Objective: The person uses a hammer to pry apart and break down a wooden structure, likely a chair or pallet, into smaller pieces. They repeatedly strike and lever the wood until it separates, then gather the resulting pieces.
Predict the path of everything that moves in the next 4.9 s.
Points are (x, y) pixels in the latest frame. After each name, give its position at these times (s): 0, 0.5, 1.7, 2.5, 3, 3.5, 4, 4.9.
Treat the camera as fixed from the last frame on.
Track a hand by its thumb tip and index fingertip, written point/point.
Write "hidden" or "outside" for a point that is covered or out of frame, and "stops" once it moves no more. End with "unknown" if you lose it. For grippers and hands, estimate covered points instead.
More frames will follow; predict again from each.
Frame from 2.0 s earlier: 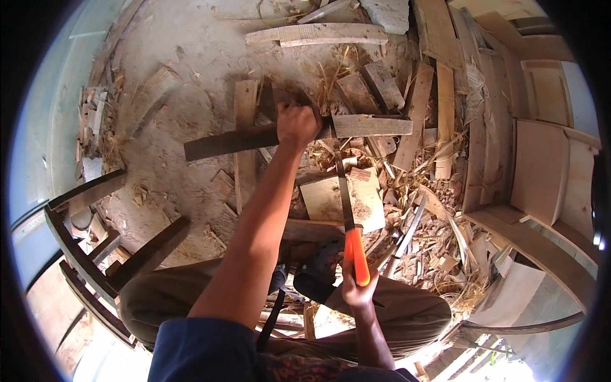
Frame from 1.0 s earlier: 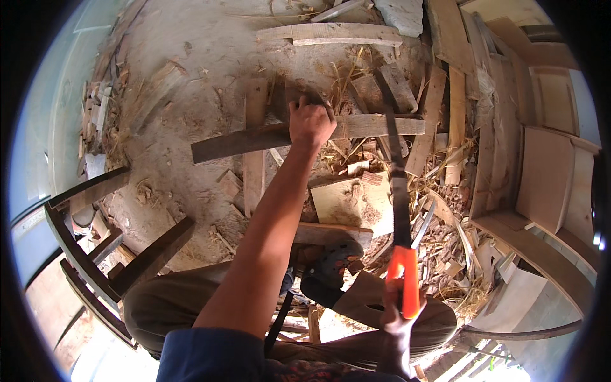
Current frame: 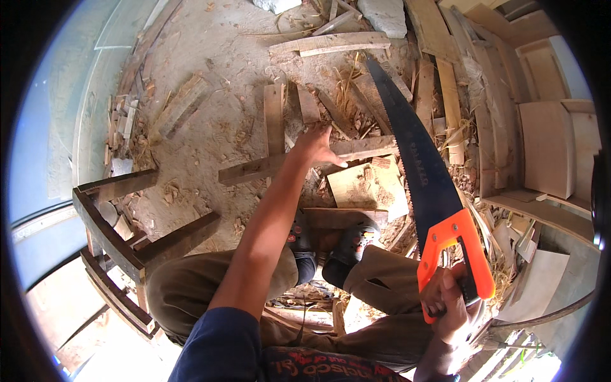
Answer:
hand saw with orange handle: (432, 186) (443, 187) (375, 176) (364, 139) (368, 156) (371, 181) (379, 191) (373, 181)
long wooden plank with one dark painted face: (291, 160) (304, 142) (301, 125) stops
left hand: (343, 165)/(328, 126) (338, 146)/(326, 126) (334, 105)/(321, 112) (332, 106)/(323, 118) (332, 104)/(320, 116) (332, 105)/(323, 116) (332, 104)/(325, 122) (333, 109)/(324, 123)
right hand: (446, 273)/(443, 283) (458, 271)/(455, 283) (373, 232)/(373, 244) (355, 184)/(357, 187) (359, 201)/(360, 202) (371, 226)/(372, 226) (380, 230)/(380, 221) (373, 215)/(372, 215)

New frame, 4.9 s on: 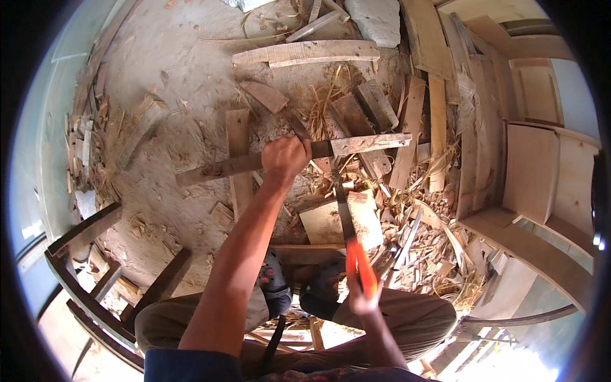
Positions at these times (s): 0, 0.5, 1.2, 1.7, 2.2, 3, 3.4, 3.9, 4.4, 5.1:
hand saw with orange handle: (347, 222) (340, 171) (346, 247) (358, 219) (389, 250) (346, 202) (351, 200) (356, 202) (368, 211) (348, 211)
left hand: (304, 137)/(293, 152) (305, 136)/(294, 151) (304, 136)/(294, 148) (295, 119)/(285, 134) (306, 161)/(295, 135) (299, 132)/(293, 146) (299, 132)/(293, 145) (301, 133)/(293, 148) (292, 120)/(287, 134) (302, 140)/(294, 153)
right hand: (346, 259)/(346, 258) (333, 225)/(334, 227) (340, 291)/(340, 281) (362, 283)/(360, 279) (371, 307)/(373, 302) (350, 251)/(351, 251) (358, 257)/(359, 263) (367, 260)/(365, 266) (379, 257)/(381, 262) (353, 260)/(350, 267)

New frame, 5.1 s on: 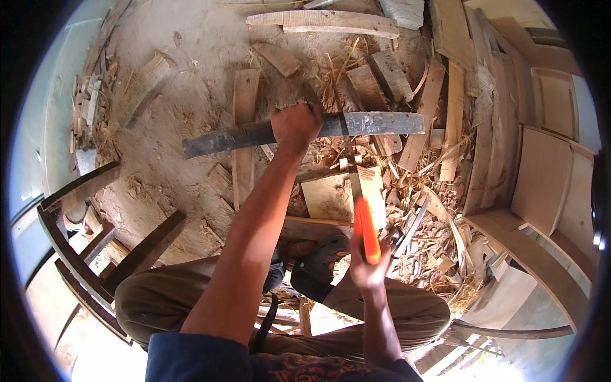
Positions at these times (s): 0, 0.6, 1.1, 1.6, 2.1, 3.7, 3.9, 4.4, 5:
hand saw with orange handle: (356, 183) (358, 187) (353, 139) (355, 144) (362, 186) (340, 184) (342, 194) (340, 213) (338, 148)
long wooden plank with one dark painted face: (274, 131) (282, 129) (282, 128) (276, 126) (276, 127) (261, 126) (263, 123) (262, 128) (265, 129)
right hand: (356, 238)/(351, 245) (351, 234)/(353, 237) (349, 206)/(348, 211) (357, 207)/(358, 215) (360, 234)/(364, 229) (338, 243)/(338, 253) (336, 254)/(338, 264) (337, 266)/(342, 253) (332, 214)/(334, 201)

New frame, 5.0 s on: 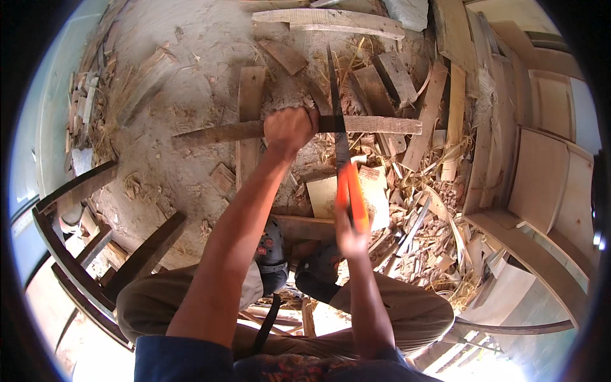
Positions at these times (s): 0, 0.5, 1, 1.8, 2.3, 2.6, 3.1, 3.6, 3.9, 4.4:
hand saw with orange handle: (342, 148) (345, 139) (338, 184) (364, 201) (354, 204) (357, 216) (350, 198) (486, 234) (451, 185) (400, 189)
long wooden plank with one dark painted face: (267, 128) (270, 125) (269, 131) (275, 131) (272, 139) (273, 144) (270, 141) (275, 137) (280, 137) (270, 135)
left hand: (314, 109)/(300, 126) (315, 106)/(302, 122) (315, 117)/(301, 131) (320, 115)/(307, 110) (316, 111)/(302, 127) (317, 114)/(305, 128) (308, 109)/(300, 124) (319, 91)/(305, 89) (327, 96)/(312, 86) (307, 139)/(305, 103)
right hand: (337, 214)/(338, 201) (334, 205)/(342, 188) (328, 235)/(327, 239) (359, 249)/(356, 249) (352, 258)/(347, 261) (356, 263)/(352, 263) (339, 235)/(342, 241) (470, 282)/(469, 295) (455, 251)/(453, 257) (374, 232)/(378, 230)

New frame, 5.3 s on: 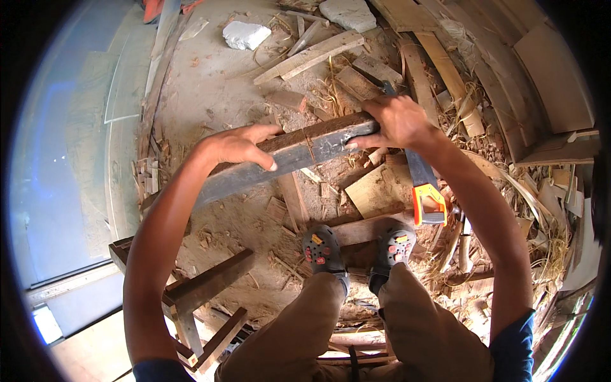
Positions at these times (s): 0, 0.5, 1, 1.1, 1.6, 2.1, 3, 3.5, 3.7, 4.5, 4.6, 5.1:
hand saw with orange handle: (420, 170) (420, 170) (420, 170) (420, 170) (420, 170) (420, 170) (427, 158) (432, 160) stops
long wooden plank with one dark painted face: (272, 159) (317, 167) (311, 153) (324, 158) (346, 173) (302, 166) (346, 180) (352, 175) (348, 176) stops
short dark painted wood offcut: hidden hidden (423, 106) (435, 108) (448, 111) stops
claw hammer with wooden handle: (465, 241) (465, 241) (465, 241) (465, 241) (465, 241) (465, 241) (465, 241) (465, 241) (462, 230) (388, 205) (386, 203) (369, 199)
left hand: (279, 164)/(275, 142) (334, 167)/(296, 169) (307, 135)/(300, 155) (312, 154)/(315, 160) (347, 186)/(327, 176) (245, 146)/(260, 149) (304, 187)/(315, 203) (317, 194)/(303, 168) (318, 197)/(305, 172) (339, 197)/(323, 174) stops
right hand: (355, 149)/(377, 112) (393, 156)/(420, 140) (428, 108)/(449, 119) (444, 108)/(457, 114) (365, 177)/(377, 129) (364, 218)/(378, 180) (431, 196)/(438, 181) (443, 248)/(457, 236) (452, 247)/(457, 245) (387, 222)/(392, 202) (388, 220)/(380, 200) (382, 219)/(392, 204)

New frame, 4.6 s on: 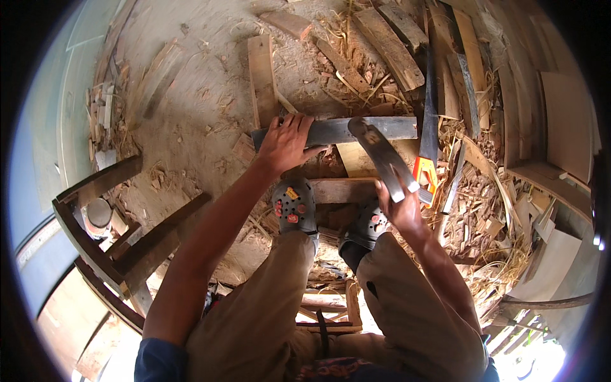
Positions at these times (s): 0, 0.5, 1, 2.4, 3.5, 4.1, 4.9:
long wooden plank with one dark painted face: (334, 131) (336, 129) (336, 128) (333, 91) (330, 93) (207, 176) (106, 274)
claw hammer with wooden handle: (389, 172) (361, 159) (401, 154) (397, 171) (390, 159) hidden hidden
left hand: (322, 149)/(308, 117) (323, 147)/(306, 115) (324, 145)/(307, 116) (313, 102)/(305, 73) (305, 111)/(302, 80) (150, 234)/(64, 191) (119, 316)/(118, 310)
right hand: (378, 187)/(377, 164) (367, 182)/(380, 168) (389, 168)/(394, 161) (392, 189)/(395, 199) (385, 183)/(392, 175) (403, 251)/(470, 144) (126, 292)/(120, 257)

